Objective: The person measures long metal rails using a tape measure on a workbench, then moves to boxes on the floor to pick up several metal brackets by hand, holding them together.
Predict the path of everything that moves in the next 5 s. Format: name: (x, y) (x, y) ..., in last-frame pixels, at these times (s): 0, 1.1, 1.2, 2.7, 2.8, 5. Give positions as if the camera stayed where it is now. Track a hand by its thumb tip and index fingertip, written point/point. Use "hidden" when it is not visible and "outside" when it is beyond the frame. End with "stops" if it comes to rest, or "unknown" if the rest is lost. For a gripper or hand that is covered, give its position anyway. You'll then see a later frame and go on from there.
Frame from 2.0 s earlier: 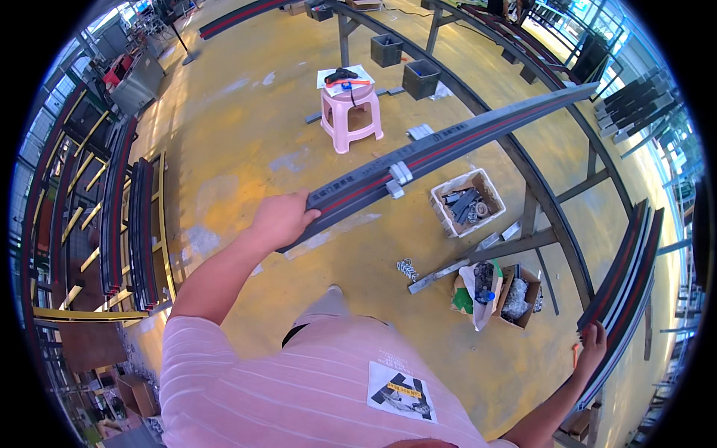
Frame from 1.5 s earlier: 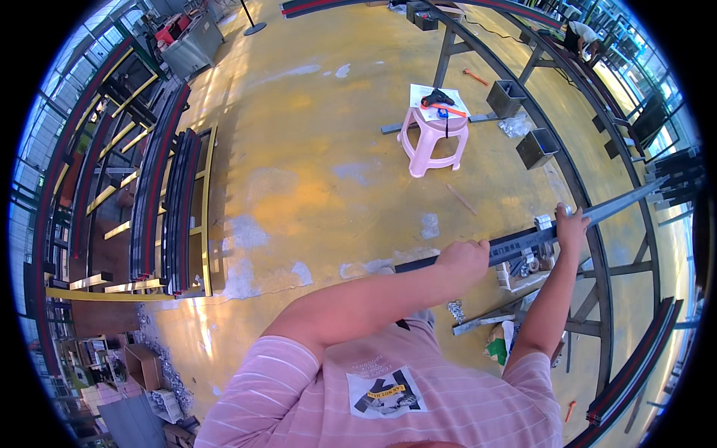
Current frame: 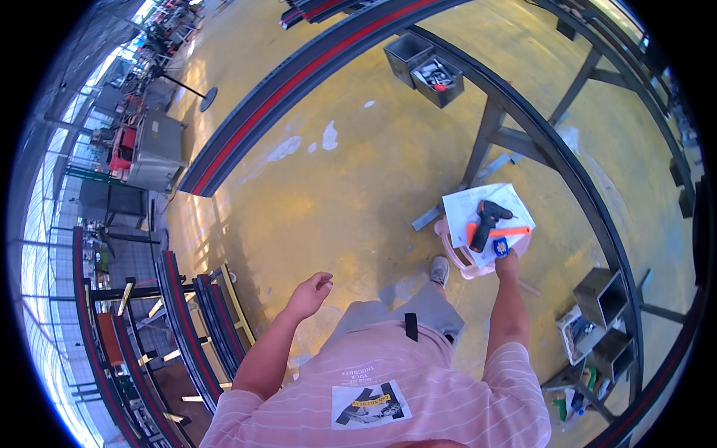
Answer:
blue tape measure: (501, 246) (366, 293) (358, 307) (200, 376) (197, 375) outside
left hand: (328, 286)/(327, 276) (393, 272)/(399, 293) (387, 298)/(380, 311) (209, 386)/(213, 385) (206, 386)/(210, 385) unknown
right hand: (499, 260)/(509, 252) (349, 291)/(383, 292) (342, 334)/(374, 341) (96, 368)/(92, 366) (93, 362)/(89, 361) unknown

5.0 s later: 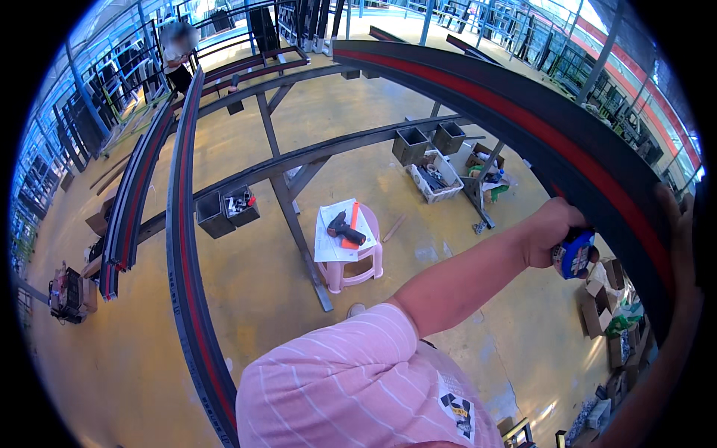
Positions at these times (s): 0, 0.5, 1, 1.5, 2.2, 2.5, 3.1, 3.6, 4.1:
blue tape measure: (574, 254) (430, 203) (372, 202) (357, 183) (369, 277) (415, 284) (456, 283) (372, 169) (374, 110)
long dark rail with red stripe: (583, 157) (424, 151) (356, 167) (366, 166) (395, 182) (417, 188) (376, 148) stops
left hand: (599, 218)/(609, 217) (442, 181)/(454, 182) (383, 186)/(403, 185) (365, 167)/(364, 171) (378, 259)/(380, 264) (420, 292)/(419, 267) (457, 293)/(468, 278) (368, 174)/(373, 173) (374, 109)/(374, 110)
right hand: (659, 191)/(678, 218) (441, 129)/(464, 140) (462, 277)/(473, 265) (514, 365)/(519, 366) (480, 272)/(490, 266) (510, 282)/(520, 270) (486, 314)/(498, 307) (559, 333)/(556, 332) (559, 348)/(553, 347)

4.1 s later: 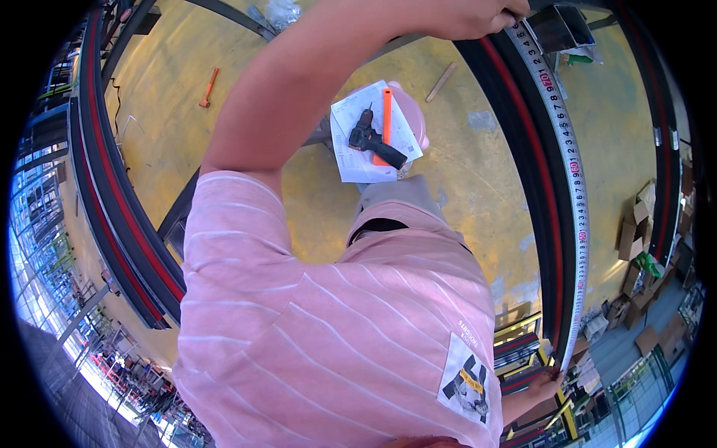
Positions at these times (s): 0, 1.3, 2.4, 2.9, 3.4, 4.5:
blue tape measure: (506, 16) outside outside outside outside (419, 324)
left hand: (508, 15)/(501, 10) outside outside outside outside (412, 265)/(420, 250)
right hand: (562, 374)/(561, 366) (597, 301)/(603, 290) (540, 113)/(547, 129) (544, 108)/(548, 123) (547, 103)/(542, 115) (420, 362)/(403, 371)

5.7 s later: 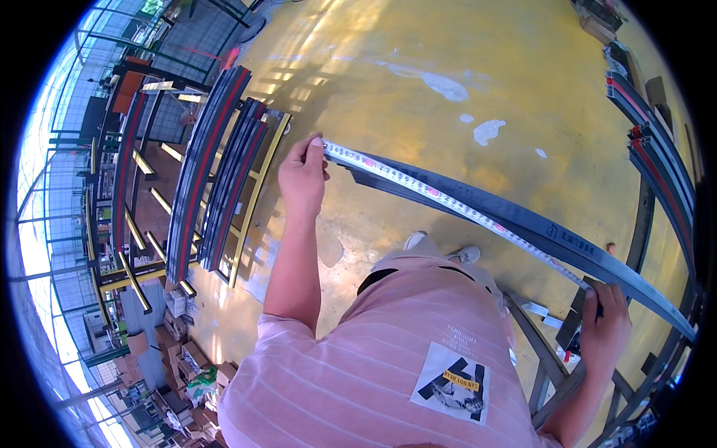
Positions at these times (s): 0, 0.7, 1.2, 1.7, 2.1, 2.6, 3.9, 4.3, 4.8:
blue tape measure: (596, 296) (651, 292) (651, 295) (649, 291) (652, 286) (608, 350) outside outside outside
left hand: (316, 143)/(320, 141) (580, 198)/(578, 175) (616, 273)/(612, 256) (618, 274)/(609, 258) (622, 267)/(611, 256) (562, 240)/(564, 234) (264, 444)/(267, 446) outside outside
right hand: (597, 292)/(597, 288) (647, 285)/(651, 282) (645, 289)/(651, 285) (645, 288)/(651, 286) (651, 280)/(656, 279) (600, 336)/(607, 333) (212, 423)/(217, 426) (259, 440)/(264, 439) outside

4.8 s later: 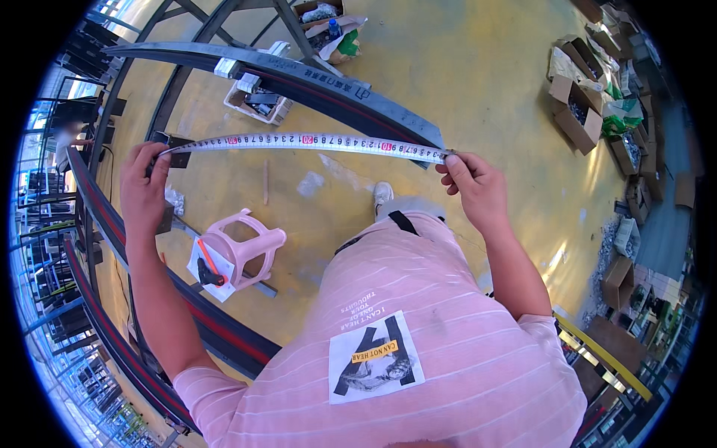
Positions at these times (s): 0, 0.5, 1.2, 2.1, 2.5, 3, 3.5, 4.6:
blue tape measure: (155, 164) (190, 57) (170, 57) (165, 54) (168, 53) (169, 52) (141, 58) outside
left hand: (164, 157)/(163, 152) (200, 68)/(202, 62) (170, 52)/(169, 52) (168, 52)/(166, 53) (168, 51)/(167, 52) (170, 51)/(169, 52) (160, 61)/(159, 62) outside
right hand: (450, 161)/(443, 164) (452, 168)/(450, 183) (517, 193)/(527, 205) (200, 50)/(209, 54) (201, 50)/(212, 52) (204, 48)/(213, 50) (262, 97)/(268, 77) (596, 148)/(595, 147)

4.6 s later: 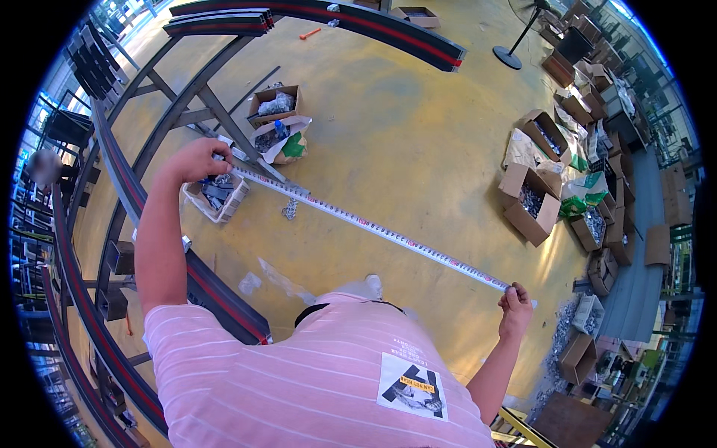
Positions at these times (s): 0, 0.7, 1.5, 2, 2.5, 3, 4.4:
blue tape measure: (217, 164) outside (285, 2) outside (292, 1) (295, 1) (314, 26)
left hand: (225, 170)/(225, 164) (224, 16)/(223, 15) outside outside outside outside (316, 16)/(316, 25)
right hand: (511, 288)/(513, 283) (478, 76)/(476, 78) (489, 67)/(503, 75) (314, 4)/(326, 9) (314, 6)/(323, 10) (315, 6)/(323, 10) (325, 10)/(316, 6)

